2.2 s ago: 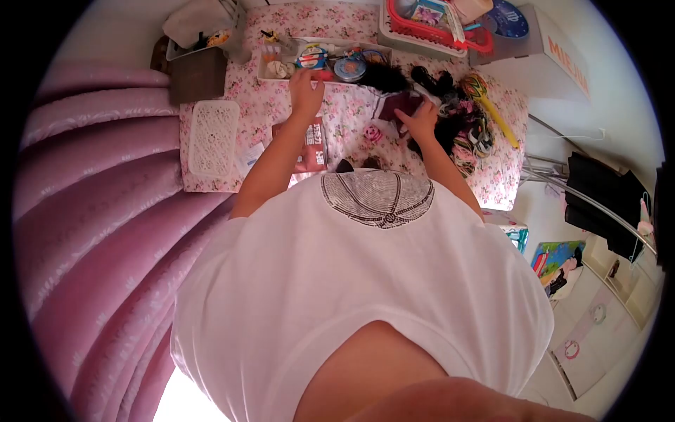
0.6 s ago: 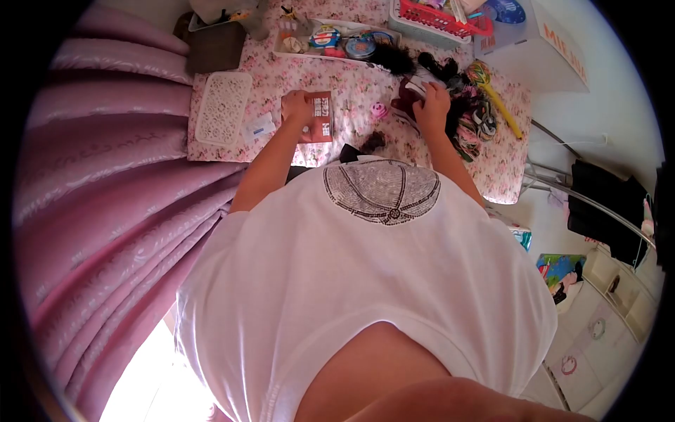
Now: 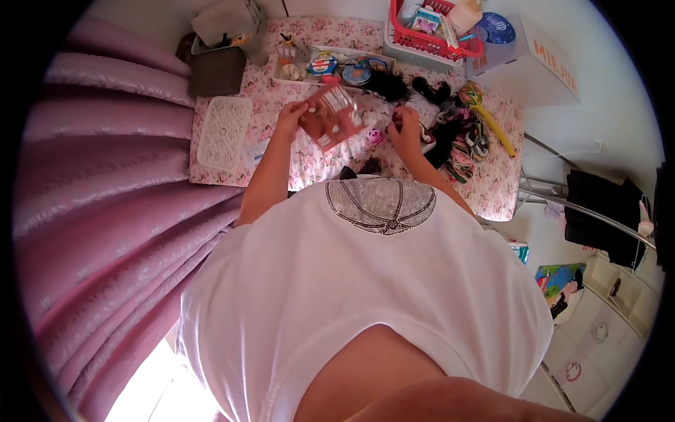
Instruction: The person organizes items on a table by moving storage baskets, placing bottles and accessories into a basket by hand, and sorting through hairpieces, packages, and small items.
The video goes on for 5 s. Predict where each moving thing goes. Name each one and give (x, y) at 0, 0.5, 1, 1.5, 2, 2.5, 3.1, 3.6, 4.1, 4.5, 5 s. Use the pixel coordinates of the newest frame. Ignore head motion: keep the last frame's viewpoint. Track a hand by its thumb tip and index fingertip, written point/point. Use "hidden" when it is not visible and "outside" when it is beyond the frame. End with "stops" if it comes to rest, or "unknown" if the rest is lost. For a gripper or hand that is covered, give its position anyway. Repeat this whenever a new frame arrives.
brown snack bag: (330, 116) (389, 53) (373, 44) (365, 48) (378, 46) stops
translucent plastic box: (425, 110) (425, 110) (425, 110) (425, 110) (425, 110) (425, 110) (425, 110) (420, 107) (419, 102) (433, 102) (411, 99)
left hand: (305, 104)/(306, 103) (335, 75)/(335, 72) (326, 87)/(322, 82) (325, 88)/(321, 86) (359, 87)/(339, 79) (354, 90)/(339, 73) (337, 97)/(333, 89) (344, 102)/(345, 93) (358, 109)/(359, 107) (369, 107)/(370, 103) (406, 100)/(405, 96)
right hand: (390, 124)/(397, 109) (402, 71)/(402, 67) (392, 61)/(391, 55) (387, 67)/(388, 60) (386, 78)/(396, 71) (383, 92)/(392, 86) (387, 120)/(393, 114) (399, 117)/(431, 109) (397, 104)/(430, 101) (416, 105)/(449, 109) (395, 115)/(434, 89)

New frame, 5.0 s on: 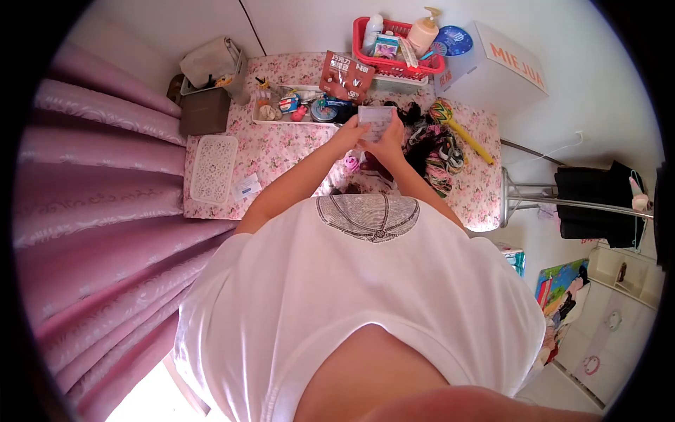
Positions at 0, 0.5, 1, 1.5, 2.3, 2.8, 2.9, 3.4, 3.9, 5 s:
brown snack bag: (346, 77) (346, 77) (346, 77) (346, 77) (346, 77) (332, 65) (330, 62) (326, 42) stops
long white tray of small items: (307, 107) (307, 107) (307, 107) (307, 107) (304, 109) (298, 100) (298, 95) (294, 73) stops
translucent plastic box: (376, 122) (390, 85) (387, 45) (381, 48) stops
left hand: (372, 124)/(372, 120) (354, 101)/(355, 98) (332, 100)/(334, 99) (303, 129)/(304, 128) (283, 138)/(286, 138) (290, 112)/(284, 114) (290, 109)/(284, 111) (286, 90)/(280, 84) (290, 89)/(291, 86) (364, 165)/(359, 148)
right hand: (363, 139)/(396, 109) (399, 104)/(402, 96) (402, 57)/(405, 50) (388, 89)/(393, 82) (353, 124)/(354, 124) (346, 113)/(352, 106) (346, 106)/(352, 100) (341, 88)/(340, 85) (345, 91)/(344, 90) (392, 166)/(393, 159)

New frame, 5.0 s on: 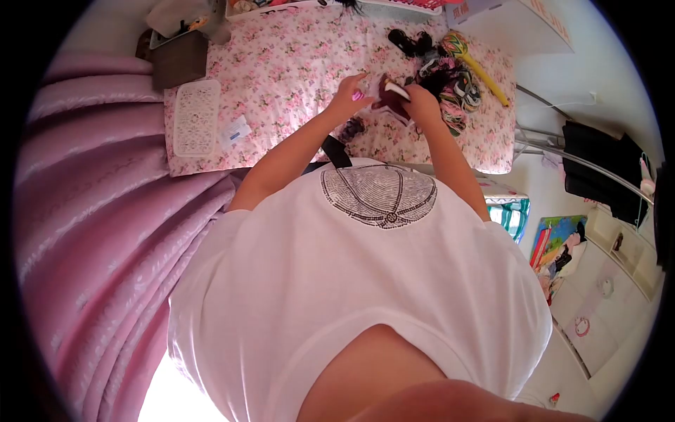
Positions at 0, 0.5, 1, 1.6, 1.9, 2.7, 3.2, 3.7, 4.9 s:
maroon tissue pack: (393, 99) (367, 95) (358, 78) (316, 25) (321, 17) (317, 12) stops
small pink toy: (358, 95) (358, 95) (358, 95) (358, 95) (358, 95) (362, 74) (370, 18) (365, 18) (365, 18)
left hand: (371, 98)/(365, 79) (349, 93)/(345, 71) (336, 83)/(329, 70) (305, 33)/(296, 30) (296, 24)/(291, 22) (322, 62)/(325, 61) (318, 45)/(321, 45) (344, 65)/(345, 63) (332, 43)/(335, 41)
right hand: (403, 100)/(404, 92) (385, 83)/(386, 79) (382, 51)/(384, 45) (342, 35)/(344, 23) (340, 22)/(339, 13) (357, 78)/(365, 69) (361, 21)/(376, 15) (371, 36)/(381, 29) outside

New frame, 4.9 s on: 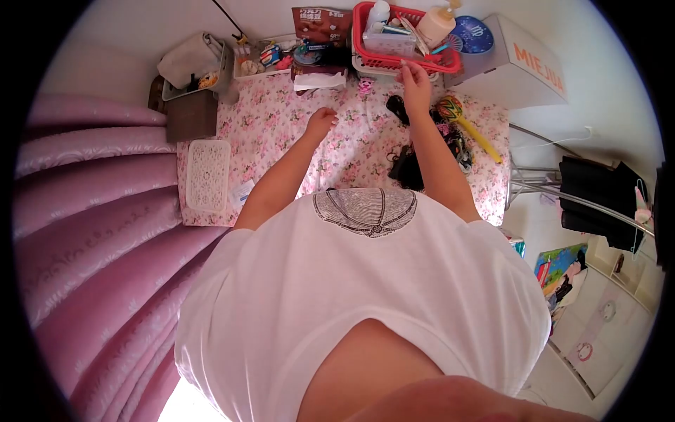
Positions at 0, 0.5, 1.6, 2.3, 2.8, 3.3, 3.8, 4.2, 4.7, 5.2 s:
dark hair accessory: (352, 194) (352, 194) (352, 192) (347, 170) (366, 162) (349, 142) (315, 58) (322, 52) hidden hidden
small white and blue packet: (242, 193) (242, 193) (242, 193) (245, 198) (329, 157) (342, 134) (300, 53) (308, 48) hidden hidden
left hand: (333, 115)/(336, 112) (328, 129)/(330, 126) (296, 183)/(298, 179) (265, 187)/(253, 183) (321, 155)/(320, 144) (340, 138)/(337, 134) (288, 76)/(287, 71) (292, 82)/(292, 79) (308, 109)/(310, 105) (338, 152)/(341, 148)
right hand: (405, 67)/(404, 64) (422, 62)/(424, 60) (349, 199)/(350, 186) (352, 167)/(353, 163) (372, 158)/(368, 151) (353, 143)/(357, 127) (325, 56)/(329, 50) (319, 55)/(327, 45) (359, 102)/(360, 94) (419, 172)/(431, 159)

